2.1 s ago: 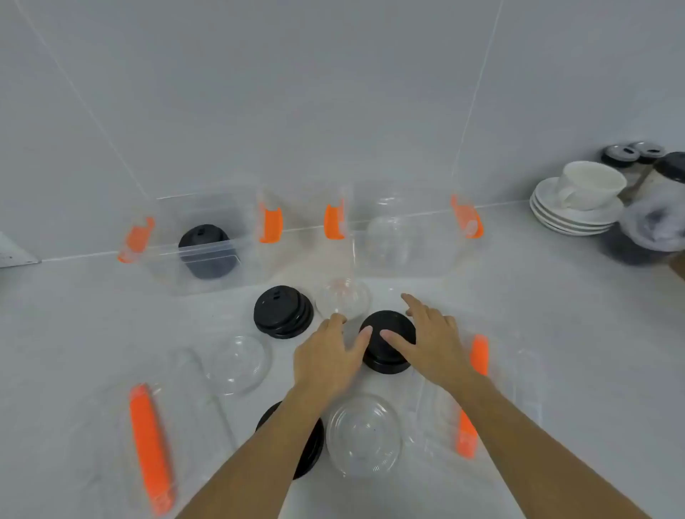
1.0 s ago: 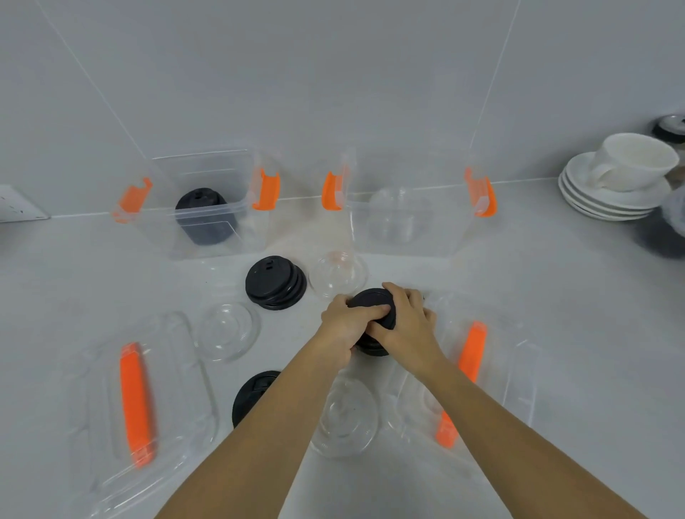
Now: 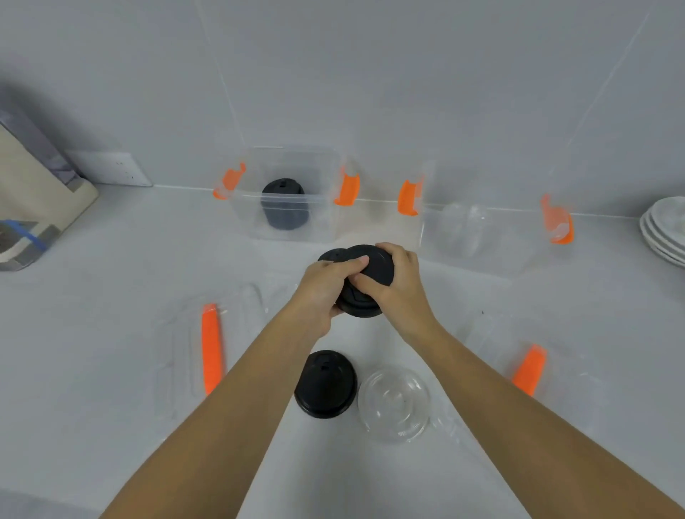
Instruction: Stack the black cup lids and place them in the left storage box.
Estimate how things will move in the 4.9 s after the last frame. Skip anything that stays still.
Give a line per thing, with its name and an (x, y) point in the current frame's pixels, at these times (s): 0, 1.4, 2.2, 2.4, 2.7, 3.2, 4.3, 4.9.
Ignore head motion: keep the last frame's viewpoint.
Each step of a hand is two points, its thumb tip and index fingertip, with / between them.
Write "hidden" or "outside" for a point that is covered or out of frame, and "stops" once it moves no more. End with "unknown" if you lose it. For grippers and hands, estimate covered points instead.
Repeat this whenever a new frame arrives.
stack of black cup lids: (365, 279) (322, 370) (315, 353) (313, 343) (304, 319) (323, 257) (339, 265) (339, 269)
left hand: (366, 261)/(362, 263) (321, 356)/(311, 355) (317, 331)/(321, 333) (306, 316)/(314, 321) (297, 291)/(309, 298) (318, 229)/(324, 243) (339, 240)/(345, 249) (339, 243)/(336, 252)
right hand: (350, 272)/(369, 245) (299, 389)/(320, 355) (296, 357)/(308, 340) (290, 338)/(312, 324) (295, 296)/(306, 297) (320, 232)/(332, 242) (340, 242)/(355, 255) (335, 245)/(348, 260)

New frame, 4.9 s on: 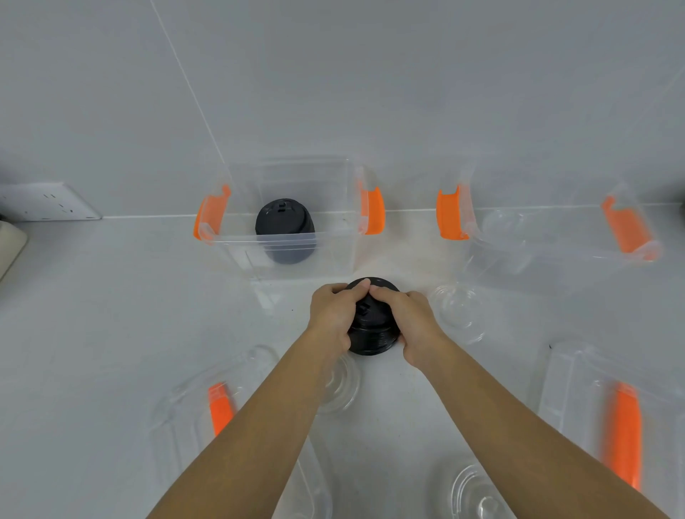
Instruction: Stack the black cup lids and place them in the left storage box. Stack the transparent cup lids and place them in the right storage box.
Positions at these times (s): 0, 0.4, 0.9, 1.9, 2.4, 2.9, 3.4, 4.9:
stack of black cup lids: (372, 315) (369, 310) (357, 287) (305, 203) (265, 174) (270, 202) (278, 213) (276, 211)
left hand: (370, 284)/(363, 290) (366, 285)/(367, 287) (358, 260)/(359, 270) (305, 175)/(306, 185) (265, 152)/(267, 158) (267, 188)/(273, 190) (278, 203)/(283, 209) (308, 334)/(268, 266)
right hand: (366, 288)/(377, 297) (364, 283)/(376, 286) (357, 258)/(362, 262) (307, 165)/(315, 179) (262, 143)/(272, 156) (267, 179)/(276, 192) (276, 197)/(276, 208) (308, 350)/(357, 236)

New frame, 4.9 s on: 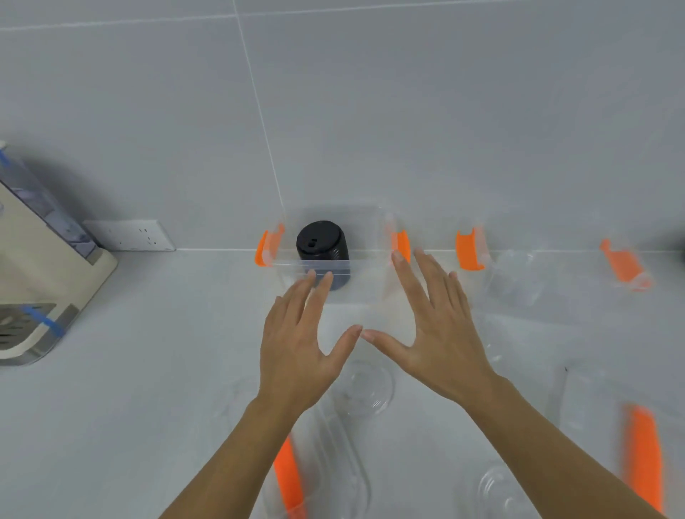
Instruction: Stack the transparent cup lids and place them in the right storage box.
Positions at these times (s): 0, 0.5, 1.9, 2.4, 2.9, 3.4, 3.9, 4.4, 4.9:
transparent cup lid: (363, 386) (363, 386) (431, 352) (473, 337) (466, 340) (462, 346) (468, 349) (474, 337) (487, 404)
left hand: (358, 323)/(328, 274) (357, 372)/(333, 329) (436, 353)/(430, 325) (467, 316)/(457, 302) (463, 322)/(455, 308) (457, 327)/(443, 332) (474, 332)/(456, 327) (484, 330)/(478, 322) (494, 409)/(492, 400)
right hand: (362, 328)/(400, 245) (362, 410)/(390, 334) (453, 358)/(458, 326) (505, 331)/(501, 321) (498, 332)/(499, 337) (493, 337)/(497, 344) (501, 336)/(494, 338) (523, 324)/(526, 313) (544, 414)/(538, 411)

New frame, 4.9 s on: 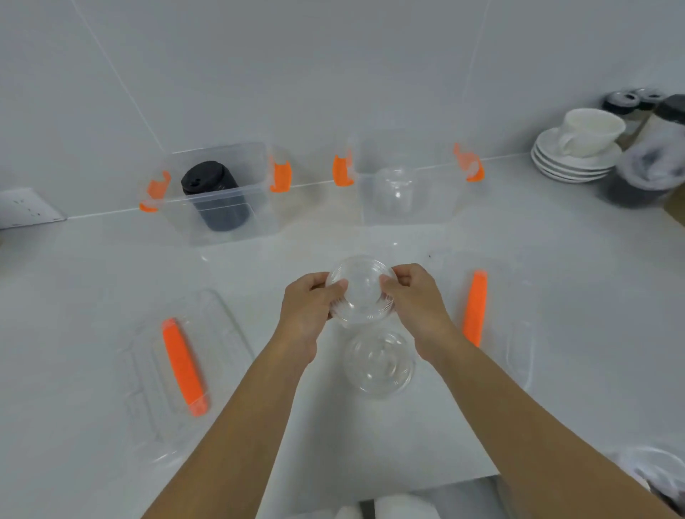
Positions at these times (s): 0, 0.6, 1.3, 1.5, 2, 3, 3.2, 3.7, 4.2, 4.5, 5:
transparent cup lid: (361, 290) (375, 353) (375, 355) (376, 356) (369, 338) (366, 274) (376, 239) (405, 119) (400, 120) (395, 152) (395, 168)
left hand: (344, 281)/(345, 276) (356, 340)/(356, 347) (379, 341)/(366, 345) (382, 341)/(357, 341) (374, 330)/(374, 326) (347, 250)/(351, 266) (358, 212)/(360, 230) (395, 90)/(393, 123) (389, 97)/(388, 116) (386, 133)/(381, 150) (384, 152)/(382, 165)
right hand: (381, 276)/(381, 277) (398, 339)/(411, 346) (392, 340)/(391, 344) (393, 339)/(392, 343) (386, 317)/(386, 326) (386, 255)/(378, 253) (395, 217)/(387, 219) (421, 99)/(412, 105) (411, 100)/(414, 126) (403, 131)/(406, 147) (401, 150)/(406, 162)

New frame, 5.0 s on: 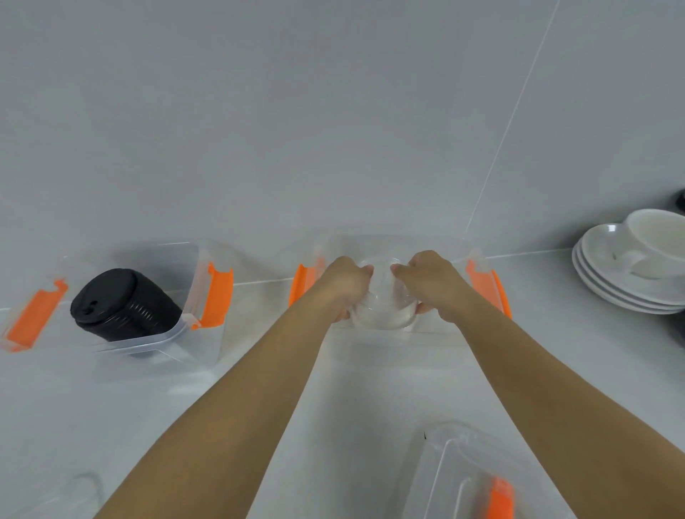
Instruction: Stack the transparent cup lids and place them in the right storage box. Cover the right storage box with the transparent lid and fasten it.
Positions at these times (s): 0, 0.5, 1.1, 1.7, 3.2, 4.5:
transparent box lid with orange handle: (496, 501) (496, 501) (496, 501) (496, 501) (496, 501) (437, 501)
left hand: (369, 265)/(366, 282) (376, 269)/(371, 286) (374, 294)/(376, 293) (374, 234)/(354, 229) (413, 502)/(366, 400) outside
right hand: (394, 264)/(400, 282) (384, 275)/(393, 278) (380, 284)/(395, 286) (398, 238)/(412, 257) (534, 496)/(615, 414) (523, 499)/(556, 484)

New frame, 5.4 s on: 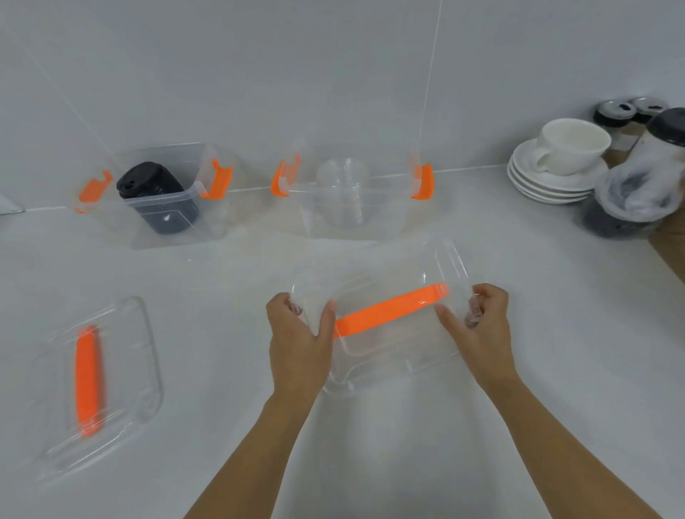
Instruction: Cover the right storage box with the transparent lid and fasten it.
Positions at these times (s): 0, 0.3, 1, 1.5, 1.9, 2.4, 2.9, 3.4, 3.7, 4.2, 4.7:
transparent box lid with orange handle: (389, 310) (377, 273) (359, 143) (358, 149) (359, 169) (364, 177) stops
left hand: (329, 300)/(293, 295) (303, 271)/(272, 229) (276, 124)/(245, 80) (282, 112)/(272, 99) (298, 144)/(281, 129) (304, 152)/(301, 146) (302, 157)/(296, 161) (297, 155)/(270, 151) (298, 163)/(292, 175) (295, 160)/(286, 168) (290, 161)/(285, 169)
right hand: (435, 307)/(470, 288) (431, 274)/(469, 242) (403, 136)/(448, 112) (394, 135)/(428, 123) (391, 154)/(419, 145) (395, 157)/(415, 160) (392, 163)/(415, 166) (403, 152)/(446, 158) (402, 162)/(417, 181) (396, 164)/(423, 169) (395, 164)/(421, 168)

